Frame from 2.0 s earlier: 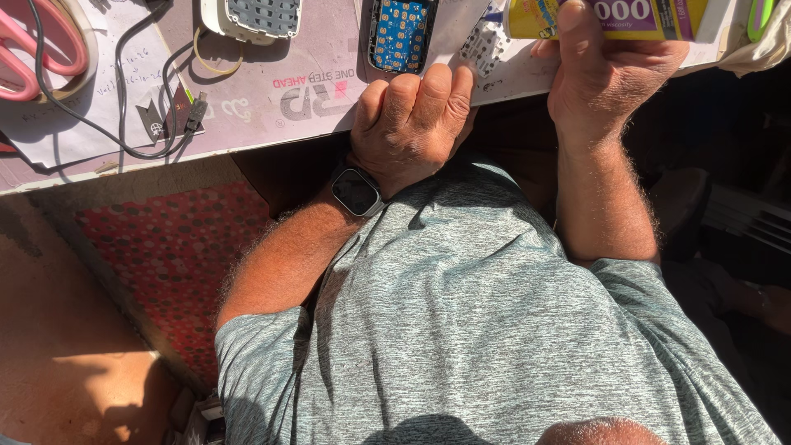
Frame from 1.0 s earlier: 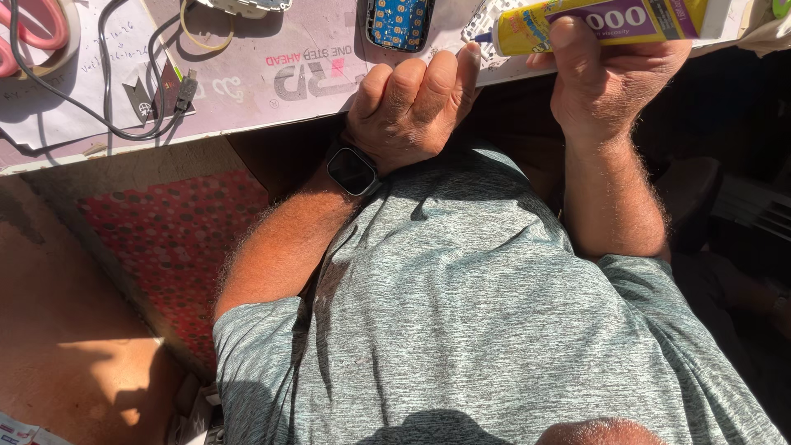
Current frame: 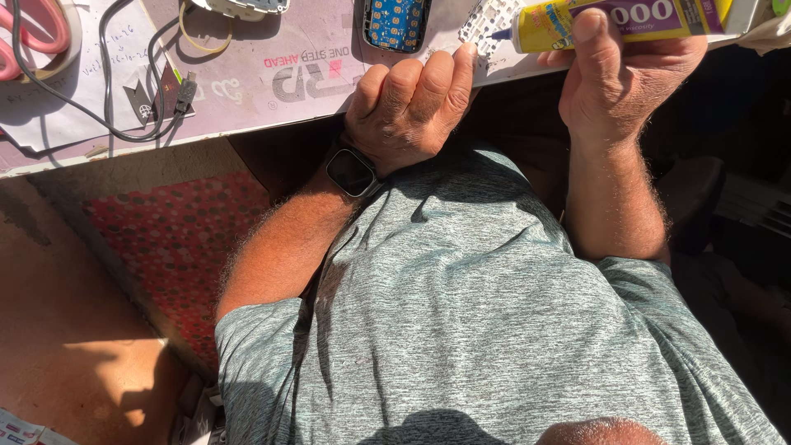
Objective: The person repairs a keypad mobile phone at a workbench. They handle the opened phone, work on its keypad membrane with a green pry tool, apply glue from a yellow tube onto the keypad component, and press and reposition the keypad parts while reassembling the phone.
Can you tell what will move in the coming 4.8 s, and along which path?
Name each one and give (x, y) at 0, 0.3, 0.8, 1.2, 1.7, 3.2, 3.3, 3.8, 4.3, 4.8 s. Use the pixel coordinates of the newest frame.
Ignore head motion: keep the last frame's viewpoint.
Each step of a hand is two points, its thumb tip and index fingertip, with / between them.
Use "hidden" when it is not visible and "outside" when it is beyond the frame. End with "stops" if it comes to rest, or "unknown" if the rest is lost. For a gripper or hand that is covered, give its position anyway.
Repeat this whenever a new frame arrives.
yellow and purple glue tube: (618, 19) (621, 16) (617, 11) (620, 8) outside (643, 3) (641, 3) (650, 3) outside outside
white keypad membrane: (488, 25) (491, 22) (489, 26) (489, 26) (491, 23) (495, 25) (495, 26) (499, 24) (504, 26) (505, 27)
left hand: (454, 77)/(457, 47) (456, 75)/(458, 45) (455, 76)/(459, 46) (458, 76)/(457, 47) (460, 77)/(460, 49) (463, 81)/(471, 50) (463, 81)/(471, 50) (464, 81)/(474, 48) stops
right hand: (596, 26)/(608, 4) (597, 25)/(610, 2) (587, 11)/outside (591, 11)/outside (607, 3)/outside outside outside (624, 3)/outside outside outside

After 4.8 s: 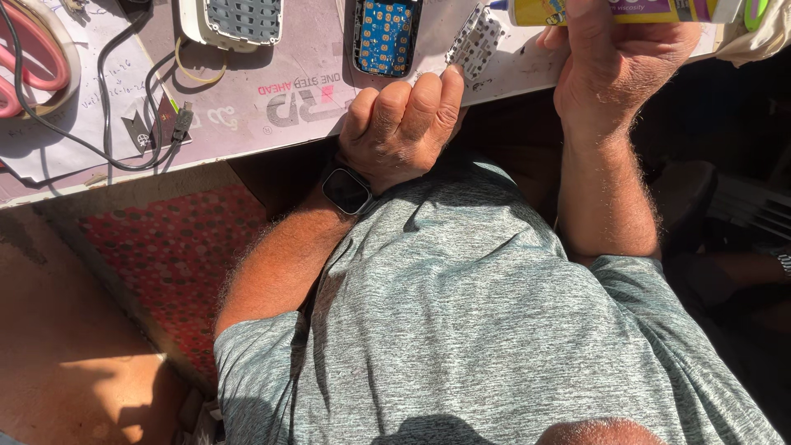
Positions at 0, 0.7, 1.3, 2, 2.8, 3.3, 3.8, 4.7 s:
yellow and purple glue tube: (615, 9) (618, 19) (612, 10) (615, 15) (617, 21) (621, 26) (623, 32) (607, 55)
left hand: (441, 95)/(449, 66) (432, 94)/(440, 71) (426, 94)/(432, 71) (431, 94)/(440, 70) stops
right hand: outside (594, 6)/(592, 14) outside/(565, 8) (577, 6)/(587, 12) (582, 9)/(590, 14) (586, 15)/(590, 19) (590, 20)/(589, 24) (580, 64)/(596, 42)

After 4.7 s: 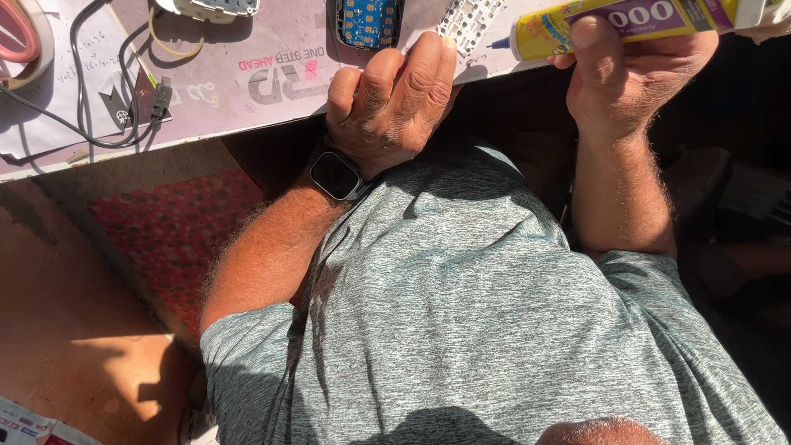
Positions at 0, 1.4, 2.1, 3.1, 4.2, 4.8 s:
yellow and purple glue tube: (620, 21) (610, 23) (620, 14) (630, 9) (650, 3) (655, 10)
right hand: (591, 31)/(609, 7) (574, 32)/(605, 9) (587, 16)/(595, 13) (597, 8)/(603, 3) outside (633, 15)/(639, 7)

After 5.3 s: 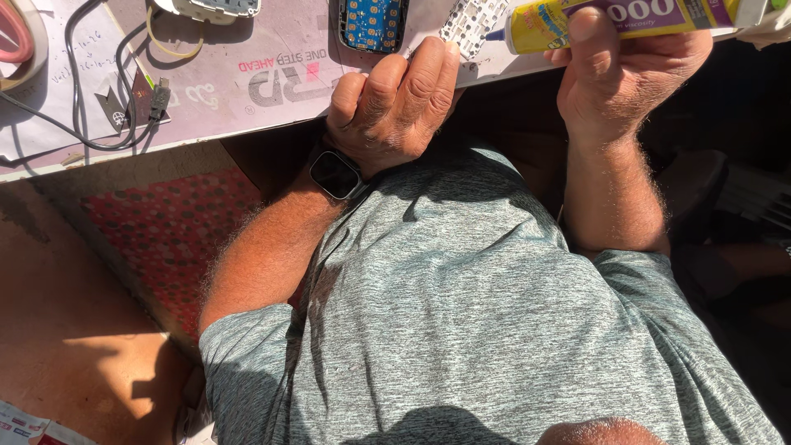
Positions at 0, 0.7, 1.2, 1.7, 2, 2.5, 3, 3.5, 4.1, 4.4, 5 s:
yellow and purple glue tube: (618, 19) (608, 16) (610, 17) (614, 15) (622, 7) (632, 1) outside (616, 16) (626, 11) outside (650, 2)
left hand: (433, 79)/(442, 45) (435, 78)/(440, 46) (437, 78)/(443, 46) (438, 78)/(444, 46) (436, 78)/(445, 45) (438, 78)/(448, 47) (438, 78)/(446, 45) (435, 80)/(444, 48) (438, 77)/(442, 47) (441, 70)/(433, 50) (441, 71)/(433, 58)
right hand: (589, 29)/(604, 12) (572, 25)/(582, 21) (574, 26)/(595, 12) (580, 14)/(595, 12) (587, 4)/(598, 9) outside outside (585, 20)/(597, 12) (596, 14)/(612, 2) outside (629, 10)/outside

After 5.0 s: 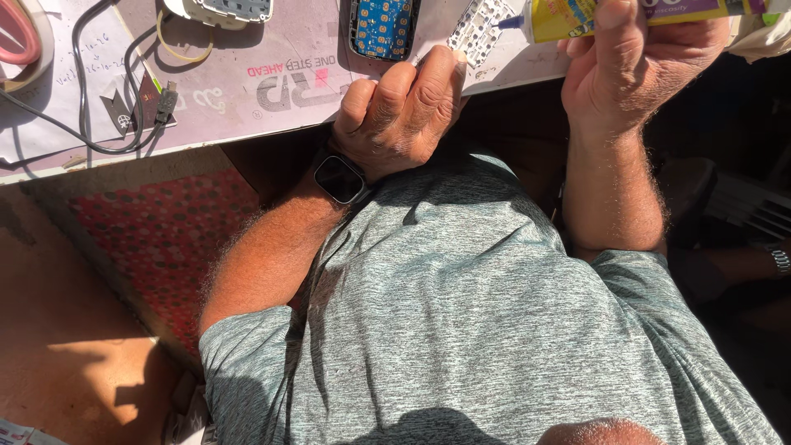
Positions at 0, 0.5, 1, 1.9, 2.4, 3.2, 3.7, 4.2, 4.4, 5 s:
yellow and purple glue tube: (643, 10) (631, 25) (632, 19) (629, 9) (670, 9) (680, 12) (662, 32) (581, 59) (572, 52) (565, 43)
white keypad membrane: (480, 31) (479, 31) (479, 29) (479, 29) (480, 29) (481, 29) (472, 35) (457, 46) stops
left hand: (440, 75)/(432, 62) (438, 85)/(446, 54) (438, 88)/(446, 54) (438, 85)/(447, 54) (443, 85)/(453, 55) (445, 85)/(448, 59) (429, 88)/(447, 65) (427, 99)/(435, 69) (429, 97)/(435, 65) (435, 91)/(437, 61)
right hand: (623, 18)/outside (606, 32)/(642, 12) (602, 18)/(614, 12) (607, 11)/(621, 5) (657, 18)/outside (660, 24)/(680, 4) (680, 39)/(690, 20) (565, 78)/(585, 52) (550, 67)/(567, 43) (541, 56)/(562, 30)

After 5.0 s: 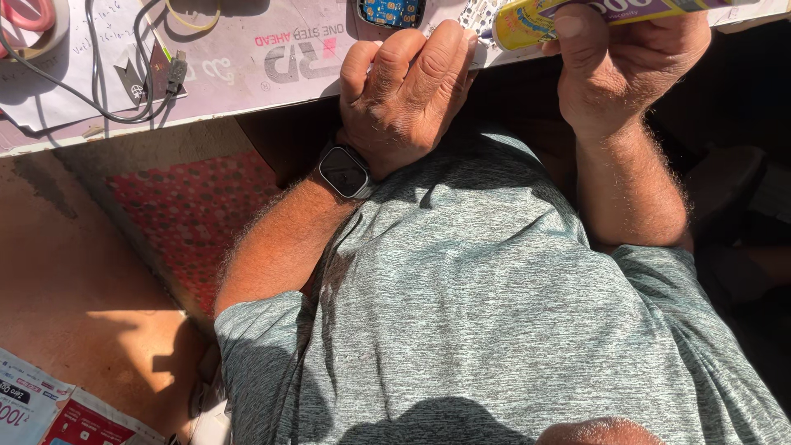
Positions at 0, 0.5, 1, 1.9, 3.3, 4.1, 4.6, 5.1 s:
yellow and purple glue tube: (603, 9) (612, 10) (617, 15) (715, 11) outside outside stops
white keypad membrane: (483, 14) (486, 12) (488, 13) outside hidden hidden hidden hidden
left hand: (456, 66)/(459, 32) (452, 67)/(460, 33) (449, 67)/(460, 35) (462, 62)/(470, 20) outside outside outside outside
right hand: (574, 24)/outside (581, 24)/outside (591, 29)/(615, 10) outside outside/(731, 3) outside outside outside

